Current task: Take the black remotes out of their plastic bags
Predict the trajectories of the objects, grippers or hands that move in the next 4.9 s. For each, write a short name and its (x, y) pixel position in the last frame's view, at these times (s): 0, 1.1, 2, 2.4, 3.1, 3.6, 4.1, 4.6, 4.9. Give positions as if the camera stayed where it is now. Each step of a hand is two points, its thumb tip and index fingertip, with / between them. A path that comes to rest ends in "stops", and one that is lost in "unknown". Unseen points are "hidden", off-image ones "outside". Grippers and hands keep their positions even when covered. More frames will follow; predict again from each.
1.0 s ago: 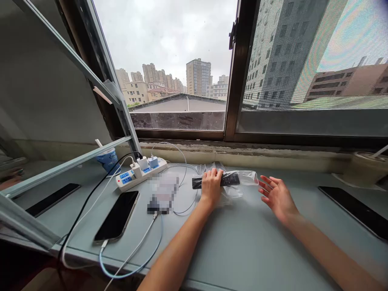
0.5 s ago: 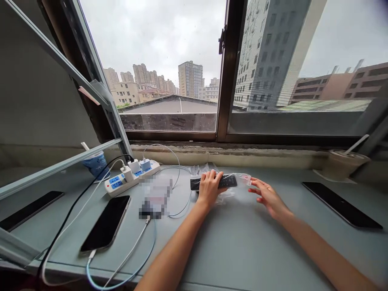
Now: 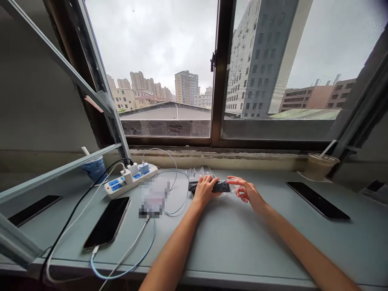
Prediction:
black remote control: (209, 187) (212, 185) (214, 188) (212, 186) (240, 177) (252, 175) (251, 178) (247, 181) (246, 181)
clear plastic bag: (218, 186) (220, 184) (220, 188) (219, 187) (215, 180) (244, 196) (239, 230) stops
left hand: (220, 192)/(219, 179) (225, 191)/(222, 175) (226, 197)/(224, 182) (221, 195)/(220, 182) (211, 179)/(208, 176) (238, 208)/(238, 191) (237, 230)/(233, 222) (225, 203)/(224, 194) (219, 196)/(221, 196)
right hand: (237, 181)/(228, 182) (237, 184)/(233, 184) (235, 185)/(233, 190) (234, 188)/(235, 196) (258, 171)/(255, 173) (269, 174)/(269, 171) (254, 181)/(260, 175) (254, 189)/(258, 184) (246, 187)/(246, 181)

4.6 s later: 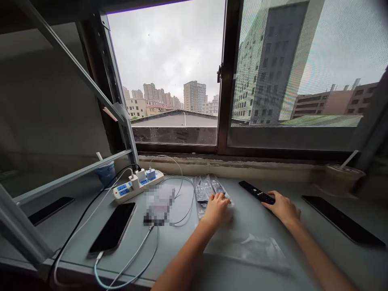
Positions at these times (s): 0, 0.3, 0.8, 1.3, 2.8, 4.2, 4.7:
black remote control: (217, 188) (217, 187) (218, 189) (224, 195) (235, 186) (220, 196) (220, 192)
clear plastic bag: (219, 192) (220, 192) (221, 193) (228, 199) (241, 188) (232, 198) (231, 196)
left hand: (232, 215)/(231, 205) (226, 207)/(228, 207) (225, 196)/(227, 199) (241, 204)/(243, 207) (228, 194)/(233, 198) (225, 202)/(230, 190) (219, 195)/(222, 188)
right hand: (264, 201)/(268, 195) (255, 198)/(255, 192) (240, 203)/(238, 203) (237, 206)/(231, 205) (249, 192)/(248, 186) (243, 196)/(239, 193) (242, 196)/(240, 194)

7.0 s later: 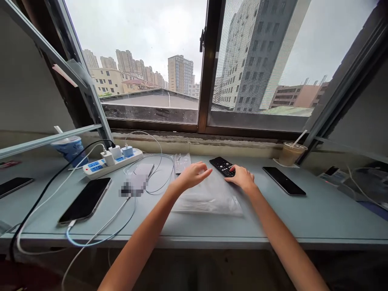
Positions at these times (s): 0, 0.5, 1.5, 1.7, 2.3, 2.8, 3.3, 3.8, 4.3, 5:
black remote control: (232, 167) (232, 167) (232, 167) (232, 167) (235, 166) (242, 167) (243, 168) (252, 167) stops
black remote control: (223, 167) (221, 166) (221, 166) (223, 167) (227, 166) (233, 167) (233, 167) (240, 166) stops
clear plastic bag: (210, 188) (207, 183) (208, 192) (207, 200) stops
black remote control: (185, 163) (185, 163) (185, 163) (185, 163) (188, 170) (188, 170) (188, 170) (191, 169) (203, 167) (205, 166)
clear plastic bag: (185, 165) (185, 165) (185, 165) (185, 165) (189, 173) (189, 172) (189, 173) (193, 172) (208, 167) (215, 163)
left hand: (211, 170)/(206, 177) (207, 168)/(203, 170) (210, 178)/(204, 180) (201, 170)/(198, 169) (197, 179)/(195, 173) (194, 182)/(190, 181) (192, 182)/(190, 182) (201, 168)/(200, 170) (211, 169)/(208, 164) (199, 173)/(207, 164)
right hand: (226, 179)/(230, 172) (215, 171)/(210, 175) (215, 182)/(216, 182) (218, 172)/(218, 167) (228, 170)/(225, 165) (233, 170)/(230, 165) (233, 170)/(230, 166) (211, 170)/(210, 164) (215, 165)/(210, 166) (229, 155)/(226, 153)

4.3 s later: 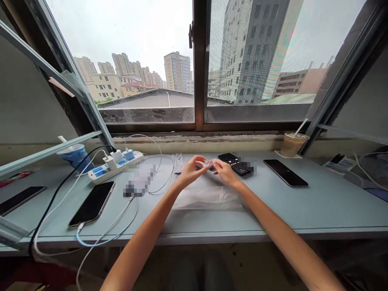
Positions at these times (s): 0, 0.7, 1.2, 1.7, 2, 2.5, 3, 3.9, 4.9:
black remote control: (201, 165) (202, 164) (191, 164) (191, 164) (192, 164) (193, 167) (195, 164) (224, 155) (222, 164)
clear plastic bag: (205, 165) (211, 160) (201, 161) (200, 162) (201, 162) (201, 166) (203, 163) (199, 160) (207, 187)
left hand: (209, 167)/(206, 162) (197, 171)/(204, 162) (203, 169)/(195, 160) (202, 168)/(196, 160) (203, 169)/(197, 161) (204, 171)/(199, 162) (202, 171)/(199, 160) (192, 162)/(190, 159) (205, 170)/(197, 182)
right hand: (213, 162)/(208, 163) (225, 151)/(222, 150) (228, 153)/(222, 156) (218, 164)/(214, 168) (216, 163)/(213, 164) (214, 163)/(212, 168) (216, 162)/(214, 166) (245, 146)/(235, 151) (224, 171)/(224, 169)

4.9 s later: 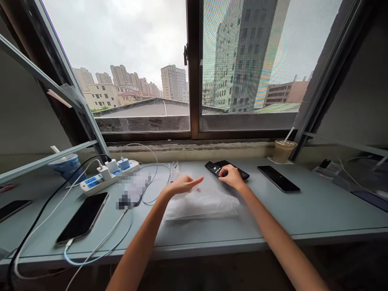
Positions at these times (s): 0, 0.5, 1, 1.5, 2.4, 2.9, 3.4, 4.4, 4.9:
clear plastic bag: (203, 195) (207, 196) (203, 190) (204, 194) (203, 203) (204, 206) (205, 204) (202, 203) (201, 206)
left hand: (202, 178)/(194, 190) (203, 197)/(200, 190) (196, 169)/(200, 177) (197, 189)/(194, 186) (208, 200)/(204, 196) (205, 214)/(202, 203) (205, 205)/(200, 202) (206, 200)/(198, 201) (201, 203)/(197, 203)
right hand: (220, 178)/(221, 177) (218, 178)/(220, 178) (212, 181)/(207, 178) (215, 178)/(212, 178) (217, 196)/(216, 197) (219, 205)/(215, 199) (215, 197)/(215, 199) (214, 202)/(212, 200) (208, 200)/(206, 201)

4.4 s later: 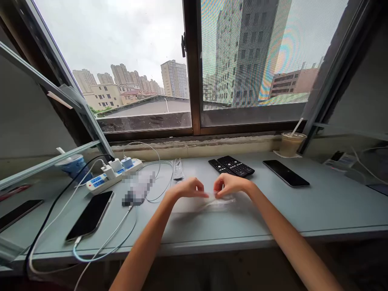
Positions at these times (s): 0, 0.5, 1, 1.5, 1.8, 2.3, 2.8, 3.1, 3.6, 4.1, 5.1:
clear plastic bag: (204, 205) (203, 207) (202, 201) (199, 206) (200, 205) (203, 204) (201, 199) (201, 196) (199, 204) stops
clear plastic bag: (204, 202) (203, 205) (201, 199) (199, 203) (200, 202) (203, 201) (201, 197) (201, 194) (199, 202) stops
clear plastic bag: (206, 200) (204, 202) (203, 196) (201, 201) (202, 200) (204, 197) (202, 194) (202, 191) (200, 201) stops
remote in a plastic bag: (178, 169) (178, 169) (178, 169) (178, 169) (178, 169) (178, 169) (178, 169) (178, 169) (178, 169) (178, 169) (193, 175)
left hand: (209, 197)/(201, 198) (204, 200)/(200, 200) (207, 187)/(196, 195) (206, 192)/(197, 196) (206, 195)/(199, 196) (205, 191)/(202, 193) (204, 186)/(201, 191) (201, 195)/(198, 192) (197, 199)/(194, 199) (195, 185)/(188, 180) (202, 169)/(202, 165)
right hand: (218, 198)/(216, 197) (211, 197)/(210, 197) (208, 191)/(207, 191) (208, 191)/(208, 192) (208, 189)/(207, 190) (209, 197)/(206, 189) (205, 187)/(205, 190) (207, 189)/(206, 188) (206, 198)/(205, 197) (205, 195)/(204, 193) (203, 187)/(202, 166)

